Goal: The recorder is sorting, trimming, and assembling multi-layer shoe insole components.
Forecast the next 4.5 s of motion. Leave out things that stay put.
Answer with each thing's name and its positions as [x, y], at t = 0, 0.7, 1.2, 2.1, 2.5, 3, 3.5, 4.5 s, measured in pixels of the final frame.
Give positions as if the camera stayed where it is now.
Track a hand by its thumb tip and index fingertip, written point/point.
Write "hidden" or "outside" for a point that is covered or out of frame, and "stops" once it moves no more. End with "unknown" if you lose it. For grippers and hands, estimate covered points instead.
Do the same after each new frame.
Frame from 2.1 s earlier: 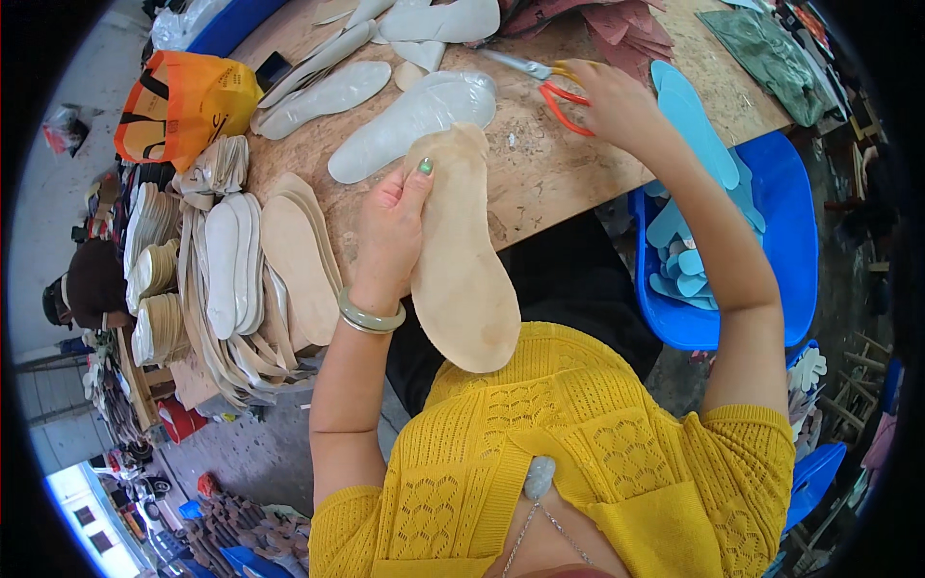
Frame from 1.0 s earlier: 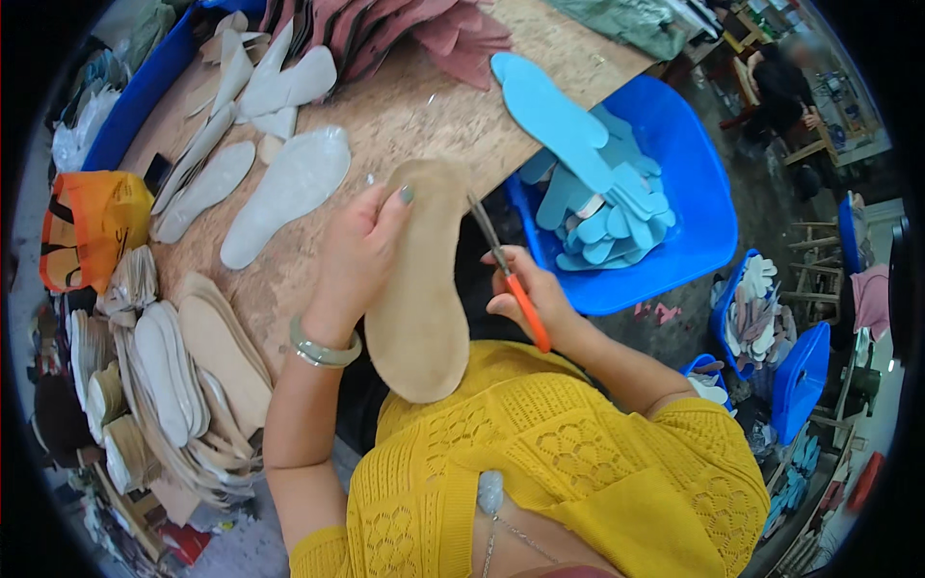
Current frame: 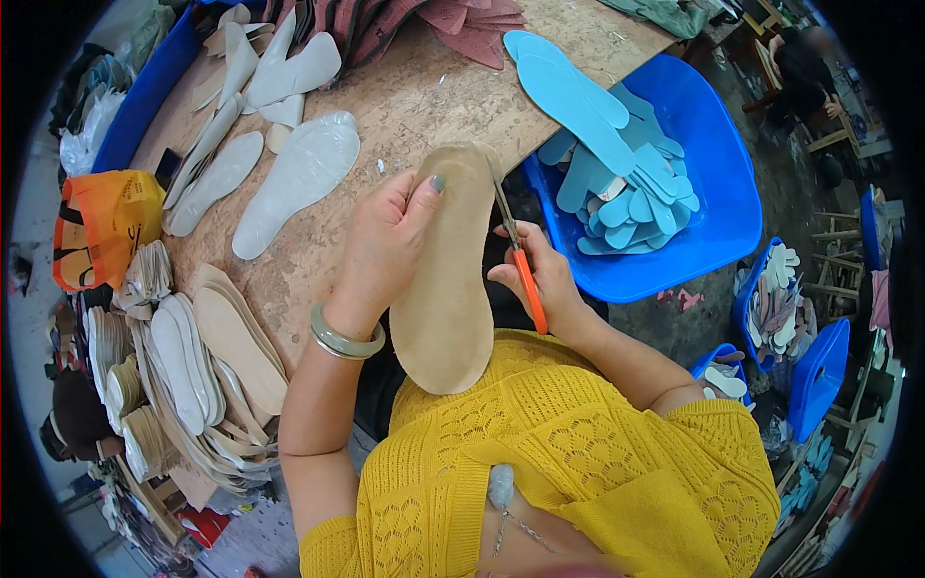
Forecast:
orange and yellow handled scissors: [519, 256] [519, 265] [525, 267] [431, 98] stops
tan insole with printed white underside: [447, 270] [416, 288] [416, 292] [455, 227] [460, 150] [358, 186] [328, 196] [261, 281]
left hand: [433, 184]/[430, 209] [431, 197]/[428, 217] [446, 206]/[445, 213] [489, 299]/[494, 270] [463, 555]/[591, 476] [410, 576]/[509, 532] [285, 370]/[322, 291] [275, 269]/[278, 244]
right hand: [484, 275]/[503, 229] [496, 291]/[504, 244] [501, 292]/[507, 253] [521, 179]/[459, 194] [509, 188]/[487, 146] [430, 227]/[409, 185] [407, 235]/[386, 200] [346, 268]/[345, 255]

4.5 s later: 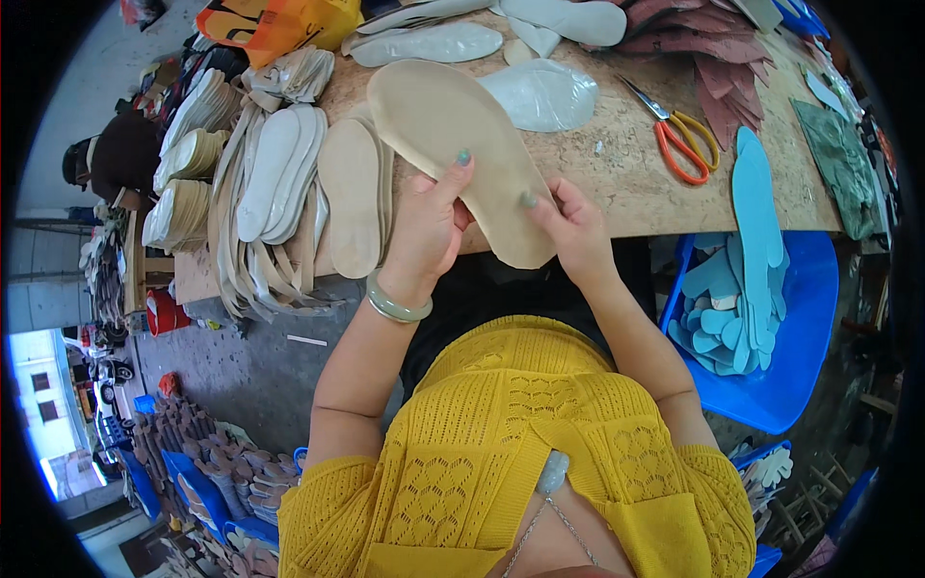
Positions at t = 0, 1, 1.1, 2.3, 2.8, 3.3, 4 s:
tan insole with printed white underside: [462, 156] [373, 181] stops
insole cover, glossy white on one side and tan on the other: [532, 95] [532, 95] [532, 95] [577, 109] [581, 112] [528, 149] [553, 155]
left hand: [464, 155]/[475, 137] [346, 162]/[327, 137] [356, 154]/[335, 127] [493, 166]/[519, 133] [489, 176]/[519, 147] [458, 202]/[467, 170] [531, 130]/[538, 98]
right hand: [519, 203]/[520, 191] [575, 207]/[571, 189] [583, 194]/[581, 176] [544, 146]/[526, 137] [534, 151]/[517, 153] [554, 119]/[542, 86] [610, 65]/[611, 52]

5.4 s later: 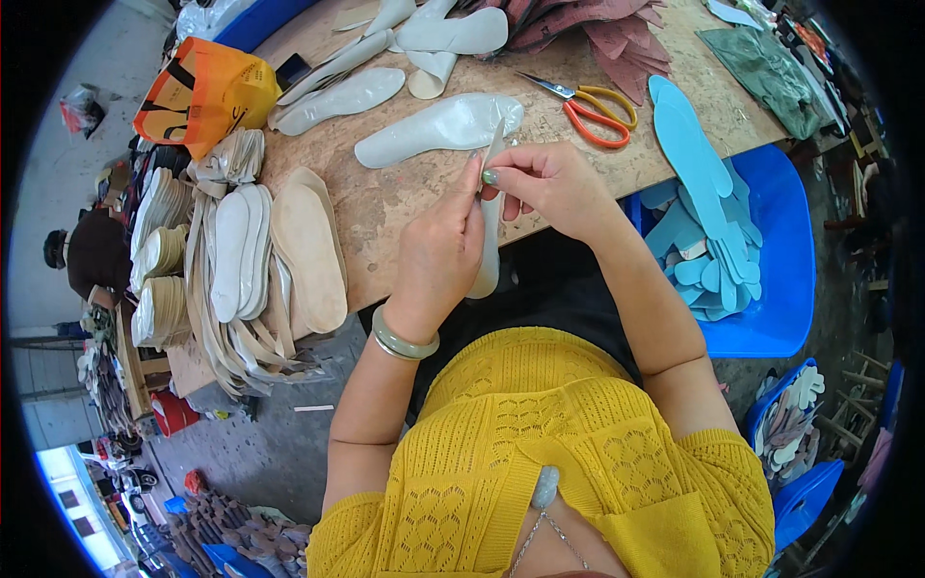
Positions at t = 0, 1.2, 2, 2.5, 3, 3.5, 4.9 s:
insole cover, glossy white on one side and tan on the other: [490, 214] [467, 235] [466, 290] [466, 201] [451, 195] stops
light blue foam insole: [691, 152] [691, 152] [691, 152] [691, 152] [691, 152] [685, 130] [640, 133]
left hand: [475, 207]/[479, 153] [451, 186]/[460, 172] [455, 260]/[455, 252] [404, 226]/[403, 208] [407, 233]/[401, 207] [458, 262]/[460, 233] [460, 261]/[462, 229]
right hand: [490, 178]/[483, 185] [468, 203]/[482, 231] [503, 307]/[497, 257] [539, 179]/[543, 166] [719, 215]/[737, 196] [691, 181]/[687, 155] [767, 222]/[774, 212]

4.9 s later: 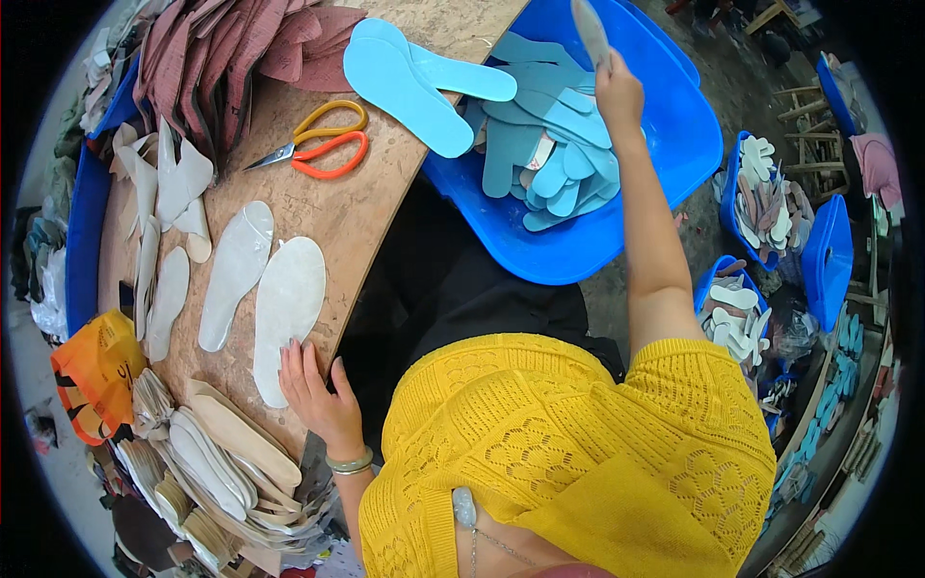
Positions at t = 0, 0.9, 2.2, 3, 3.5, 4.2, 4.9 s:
blue foam insole with red-printed white backing: hidden hidden [286, 307] [297, 253] [296, 314] [283, 317] [289, 308]
light blue foam insole: [590, 29] [400, 83] stops
left hand: [331, 363]/[308, 343] [334, 362]/[313, 344] [306, 374]/[232, 350] [283, 416]/[275, 406] [303, 411]/[291, 406] [297, 352]/[258, 342] [313, 343]/[277, 319]
right hand: [596, 64]/[597, 49] [567, 98]/[570, 88] [339, 228]/[302, 175] [299, 179]/[291, 158] [294, 260]/[288, 233] [294, 266]/[288, 244] [315, 263]/[287, 225]

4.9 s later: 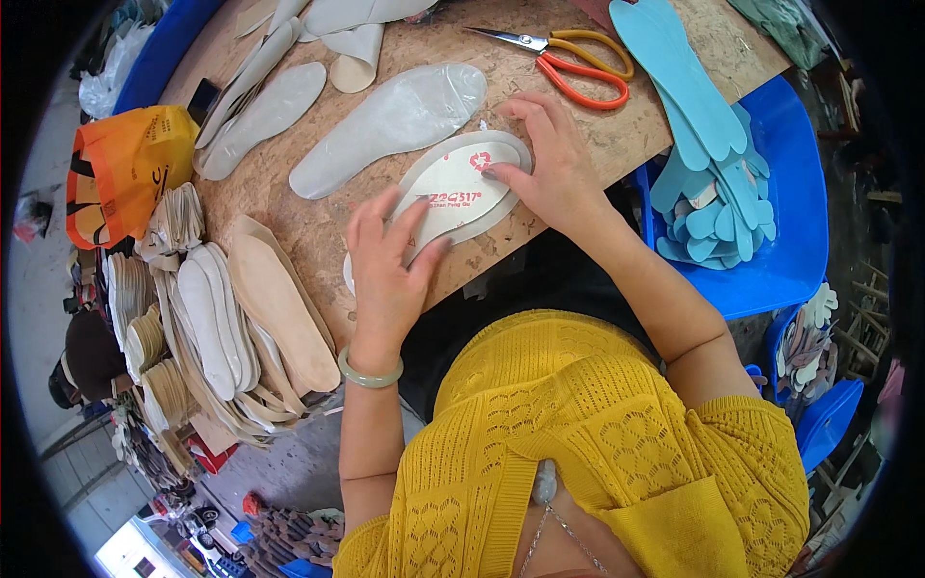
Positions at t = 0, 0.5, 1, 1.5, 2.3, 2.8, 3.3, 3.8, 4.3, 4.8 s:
insole cover, glossy white on one side and tan on the other: [438, 207] [430, 245] [280, 299] [254, 257] [277, 305] stops
glossy white insole cover: [390, 124] [390, 124] [390, 124] [389, 110] [499, 189] [432, 176] [365, 207] [467, 329] [451, 197] [441, 190]
blue foam insole with red-printed white backing: [442, 197] [442, 229] hidden hidden hidden hidden hidden hidden hidden hidden
left hand: [441, 247]/[419, 201] [461, 296]/[431, 241] [268, 321]/[251, 314] [333, 254]/[285, 222] [435, 176]/[427, 105] [378, 158]/[401, 146] [230, 170]/[248, 148] [447, 278]/[446, 257] [390, 234]/[373, 225] [387, 246]/[376, 239]
right hand: [499, 167]/[503, 111] [538, 232]/[496, 211] [475, 169]/[460, 146] [472, 79]/[466, 43] [458, 135]/[449, 134] [472, 216]/[486, 212] [499, 281]/[497, 276] [485, 311]/[479, 254] [517, 151]/[524, 128] [727, 191]/[743, 178]

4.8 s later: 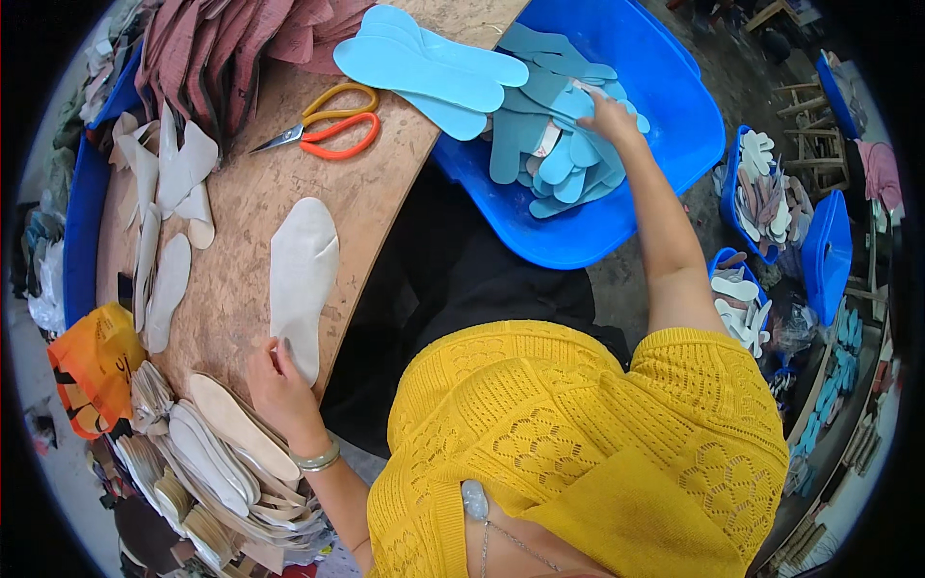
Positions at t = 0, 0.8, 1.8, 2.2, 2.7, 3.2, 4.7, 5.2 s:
blue foam insole with red-printed white backing: hidden hidden [593, 78] [391, 278] [365, 136] [429, 40] [456, 61] [456, 61]
light blue foam insole: hidden hidden [626, 38] [278, 247] [329, 224] hidden hidden hidden
light blue foam insole: hidden hidden hidden hidden hidden hidden [413, 169] [385, 181]
left hand: [285, 348]/[276, 346] [324, 375]/[289, 355] [326, 374]/[288, 357] [261, 316]/[274, 277] [289, 223]/[310, 200] [336, 329]/[311, 305] [400, 210]/[462, 213] [343, 220]/[437, 208]
right hand: [577, 118]/[587, 96] [581, 141]/[591, 118] [604, 123]/[598, 98] [460, 302]/[434, 285] [457, 168]/[444, 164] [540, 24]/[547, 12] [598, 57]/[574, 30] [510, 96]/[497, 75]

